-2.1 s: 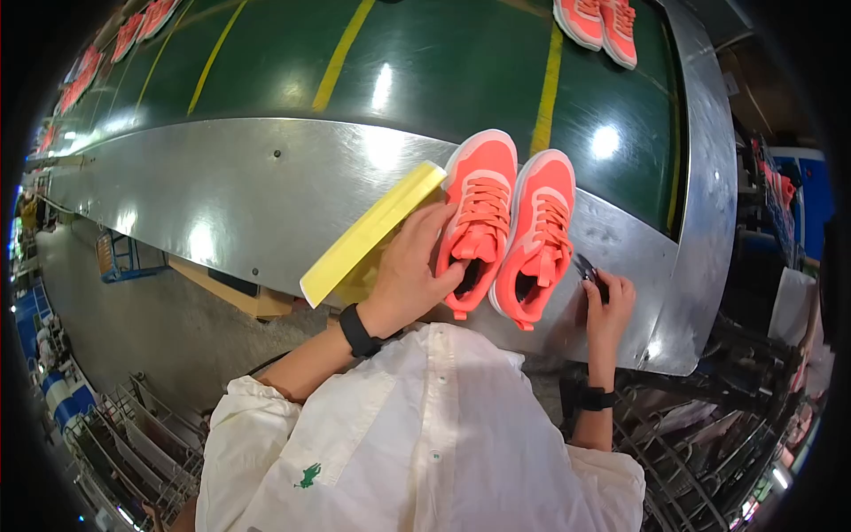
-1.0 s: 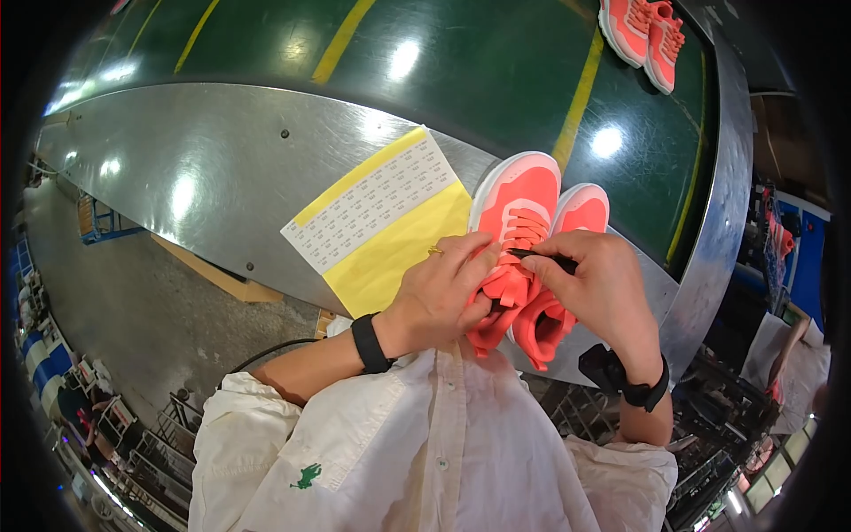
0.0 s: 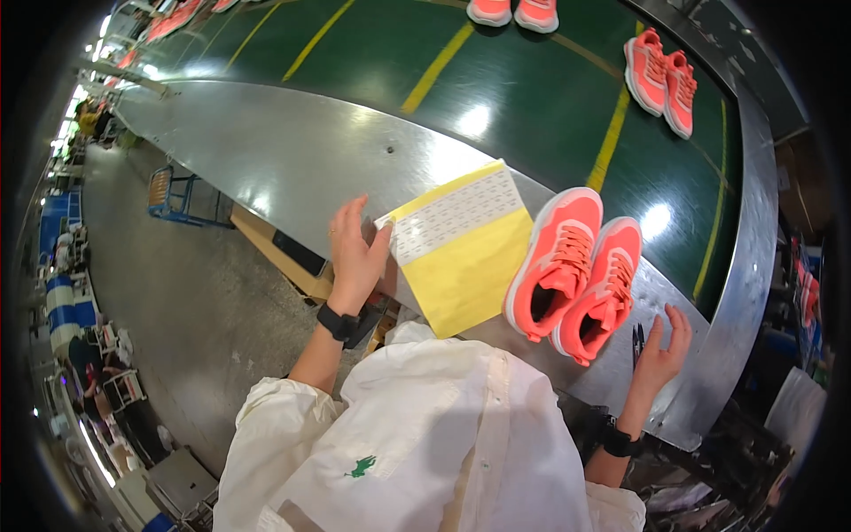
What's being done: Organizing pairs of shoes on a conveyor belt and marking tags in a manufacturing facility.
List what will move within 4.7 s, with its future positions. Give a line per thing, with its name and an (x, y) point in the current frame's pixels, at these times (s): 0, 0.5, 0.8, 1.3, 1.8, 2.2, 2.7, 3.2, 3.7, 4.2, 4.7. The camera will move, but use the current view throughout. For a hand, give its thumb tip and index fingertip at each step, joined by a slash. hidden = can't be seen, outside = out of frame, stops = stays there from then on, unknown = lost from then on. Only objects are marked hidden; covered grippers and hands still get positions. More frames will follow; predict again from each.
coral sneaker, left foot (first pair): (556, 263) (556, 263) (556, 263) (556, 263) (556, 263) (583, 278) (589, 279) (590, 275) (583, 270) (584, 275) (685, 286)
coral sneaker, right foot (first pair): (601, 289) (601, 289) (601, 289) (601, 289) (601, 289) (601, 289) (601, 289) (601, 289) (601, 289) (631, 308) (690, 192)
yellow sheet of white stickers: (459, 246) (465, 263) (474, 269) (476, 278) (498, 264) stops
left hand: (383, 224)/(374, 202) (408, 215)/(415, 206) (426, 217)/(447, 215) (431, 215)/(449, 215) (524, 272)/(541, 220) (602, 290)/(619, 233) (573, 309)/(578, 248) (557, 307)/(563, 245) (557, 312)/(556, 249) (561, 304)/(556, 242) (484, 279)/(491, 258)
right hand: (657, 319)/(668, 308) (458, 232)/(440, 211) (447, 228)/(440, 212) (472, 224)/(475, 212) (610, 322)/(609, 321) (577, 311)/(581, 310) (571, 305)/(579, 310) (573, 310)/(580, 314) (557, 307)/(569, 311) (610, 369)/(624, 348) (718, 238)/(703, 228)

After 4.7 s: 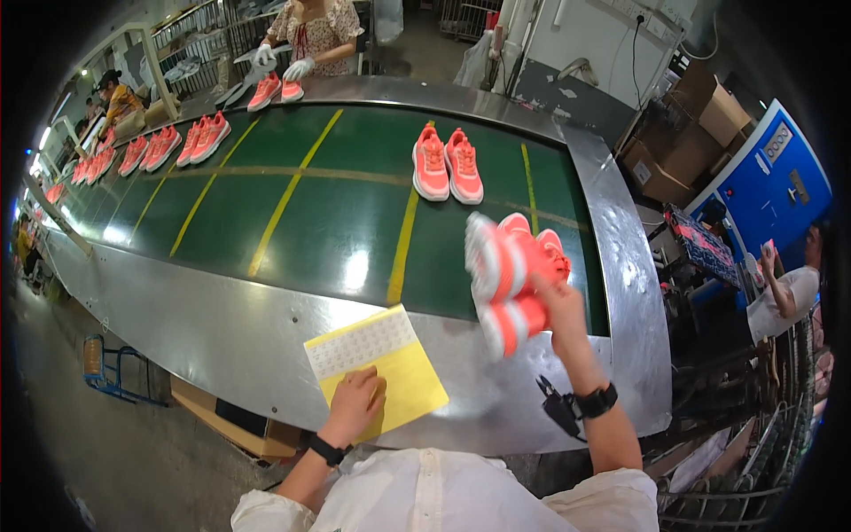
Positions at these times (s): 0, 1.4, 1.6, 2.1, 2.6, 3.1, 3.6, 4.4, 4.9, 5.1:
coral sneaker, left foot (first pair): (512, 323) (504, 188) stops
coral sneaker, right foot (first pair): (500, 257) (473, 182) stops
coral sneaker, left foot (second pair): (516, 229) (512, 266) (493, 311) (438, 359) (440, 367) (445, 375) (433, 374) (484, 372) stops
coral sneaker, right foot (second pair): (552, 255) (539, 272) (531, 322) (482, 368) (488, 374) (494, 379) (491, 379) (528, 353) stops
yellow sheet of white stickers: (376, 371) (376, 371) (376, 371) (376, 371) (376, 371) (376, 371) (376, 371) (376, 371) (398, 365) (394, 366)
left hand: (381, 396)/(380, 378) (394, 389)/(394, 377) (401, 387)/(401, 377) (415, 389)/(410, 364) (436, 416)/(415, 361) (439, 431)/(422, 371) (430, 428)/(414, 370) (448, 371)/(438, 336) (391, 360)/(375, 311) (393, 359)/(380, 319)
right hand: (533, 274)/(525, 274) (512, 287)/(523, 269) (505, 356)/(516, 331) (485, 415)/(491, 383) (489, 415)/(508, 375) (491, 424)/(516, 387) (482, 428)/(510, 391) (553, 388)/(559, 365) (446, 330)/(442, 299) (434, 338)/(424, 309)

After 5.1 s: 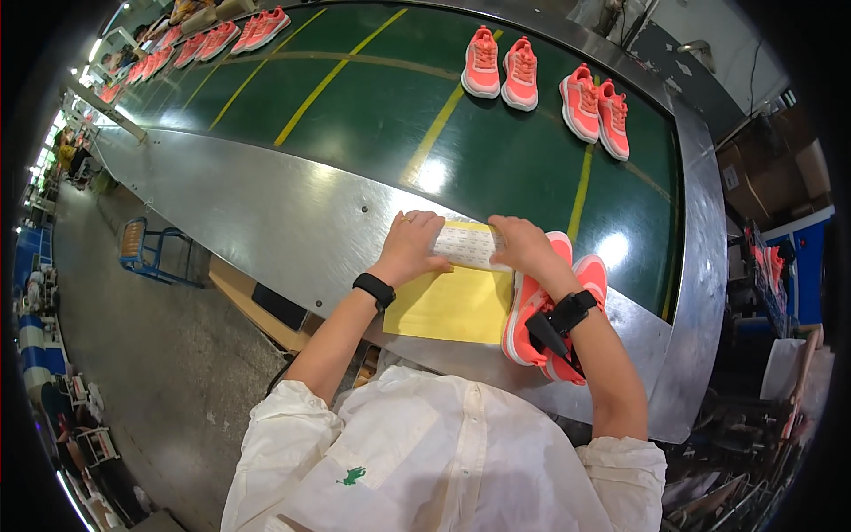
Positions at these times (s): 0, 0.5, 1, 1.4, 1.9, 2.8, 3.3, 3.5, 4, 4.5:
coral sneaker, left foot (second pair): (531, 309) (531, 309) (531, 309) (531, 309) (531, 309) (531, 309) (531, 309) (531, 309) (531, 309) (565, 304)
yellow sheet of white stickers: (449, 277) (451, 274) (457, 275) (455, 278) (457, 277) (462, 288) (466, 294) (470, 296) (460, 295) (491, 295)
small white sticker: hidden hidden hidden hidden hidden hidden hidden hidden (577, 234) (582, 348)
left hand: (447, 268)/(443, 222) (445, 234)/(440, 210) (457, 231)/(451, 215) (459, 232)/(450, 223) (422, 229)/(412, 220) (486, 229)/(477, 229) (492, 230)/(485, 228) (494, 230)/(486, 231) (483, 232)/(478, 227) (568, 333)/(598, 295)
right hand: (496, 256)/(492, 222) (494, 236)/(493, 213) (501, 223)/(501, 219) (497, 228)/(497, 227) (499, 229)/(498, 231) (505, 232)/(503, 234) (517, 233)/(519, 227) (522, 235)/(521, 231) (585, 237)/(587, 229) (586, 347)/(585, 344)

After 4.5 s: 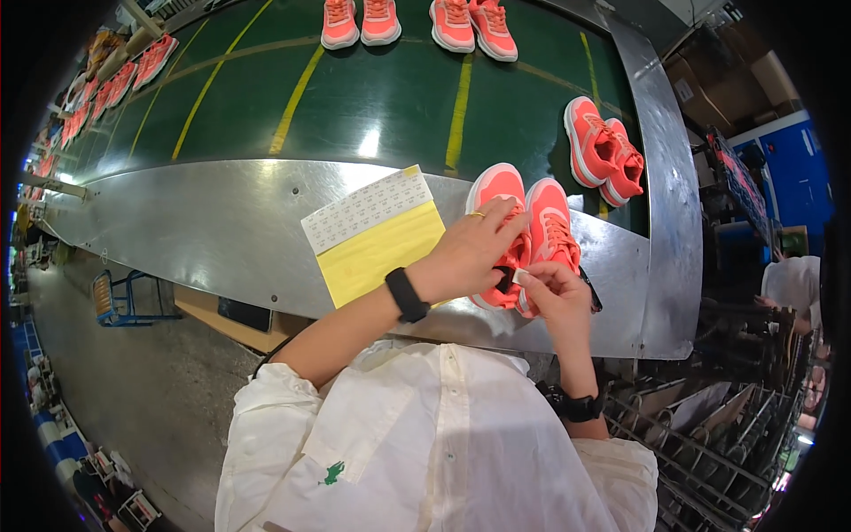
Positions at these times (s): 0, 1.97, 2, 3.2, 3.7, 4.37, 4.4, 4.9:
coral sneaker, left foot (second pair): (497, 233) (500, 228) (500, 228) (527, 87) (542, 46) stops
coral sneaker, right foot (second pair): (552, 239) (552, 239) (552, 239) (562, 49) (512, 40) stops
coral sneaker, left foot (third pair): (589, 141) (589, 141) (589, 141) (589, 141) (589, 141) (566, 142) (564, 145) (498, 228)
coral sneaker, right foot (third pair): (621, 164) (621, 164) (621, 164) (621, 164) (621, 164) (607, 147) (610, 142) (553, 228)
left hand: (501, 263)/(523, 212) (498, 267)/(480, 205) (498, 267)/(479, 204) (398, 271)/(400, 249) (402, 279)/(404, 255) (406, 261)/(410, 234) (408, 260)/(411, 232) (482, 288)/(452, 228)
right hand: (524, 274)/(523, 271) (501, 267)/(510, 268) (501, 266)/(510, 267) (580, 58)/(565, 61) (545, 50)/(541, 40) (550, 177)/(562, 166) (552, 188)/(565, 175) (515, 327)/(522, 300)

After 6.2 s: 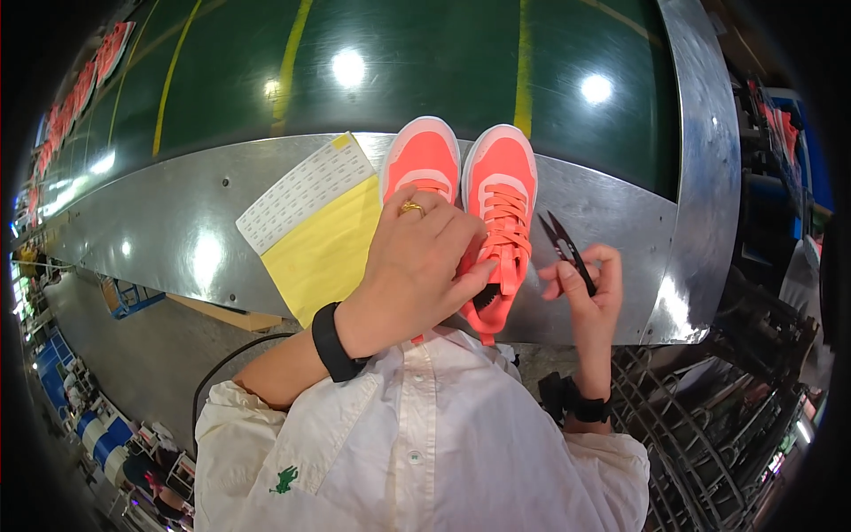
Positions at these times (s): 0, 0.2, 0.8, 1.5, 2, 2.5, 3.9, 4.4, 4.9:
coral sneaker, left foot (third pair): (423, 199) (423, 199) (423, 199) (423, 199) (423, 199) (423, 199) (415, 221) stops
black thread snips: (568, 253) (561, 248) (554, 263) (531, 262) (528, 264) (522, 275) (484, 252) (483, 238) (475, 241)
left hand: (478, 260)/(477, 235) (477, 258)/(475, 236) (473, 254)/(470, 238) (478, 255)/(468, 240) (479, 256)/(465, 241) (394, 291)/(381, 246) (414, 285)/(436, 243) (416, 280)/(439, 253) (436, 220)/(429, 212)
right hand: (567, 264)/(570, 251) (558, 259)/(559, 226) (545, 265)/(541, 235) (518, 263)/(528, 256) (516, 265)/(527, 255) (513, 281)/(526, 260) (485, 261)/(489, 241) (485, 248)/(492, 227) (480, 249)/(489, 232)

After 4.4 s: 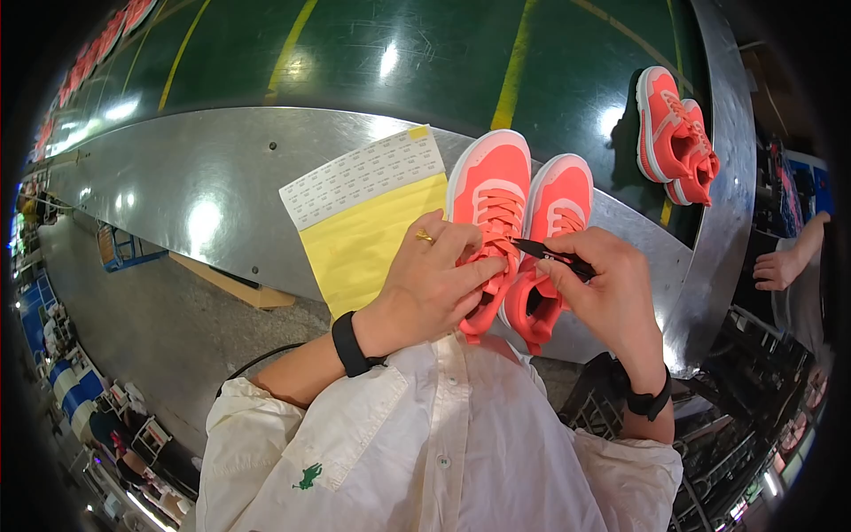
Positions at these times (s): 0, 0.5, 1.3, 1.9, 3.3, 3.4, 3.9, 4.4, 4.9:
coral sneaker, left foot (third pair): (489, 229) (487, 232) (496, 238) (499, 241) (504, 245) (504, 245) (500, 264) stops
yellow sheet of white stickers: (364, 217) (364, 217) (364, 217) (364, 217) (364, 217) (364, 217) (381, 228) (381, 223) (405, 223)
black thread snips: (552, 257) (548, 259) (550, 259) (549, 259) (555, 261) (556, 261) (618, 290) (611, 315) hidden
left hand: (470, 284)/(502, 262) (504, 230)/(495, 222) (511, 230)/(499, 223) (504, 230)/(496, 226) (508, 231)/(500, 227) (508, 230)/(499, 227) (380, 167)/(381, 169) (311, 202)/(310, 198) (382, 153)/(378, 137)
right hand: (547, 265)/(554, 247) (543, 266)/(553, 251) (542, 266)/(552, 251) (545, 264)/(554, 252) (546, 267)/(554, 252) (547, 266)/(554, 253) (610, 291)/(621, 282) (527, 326)/(538, 308) (562, 310)/(567, 287)

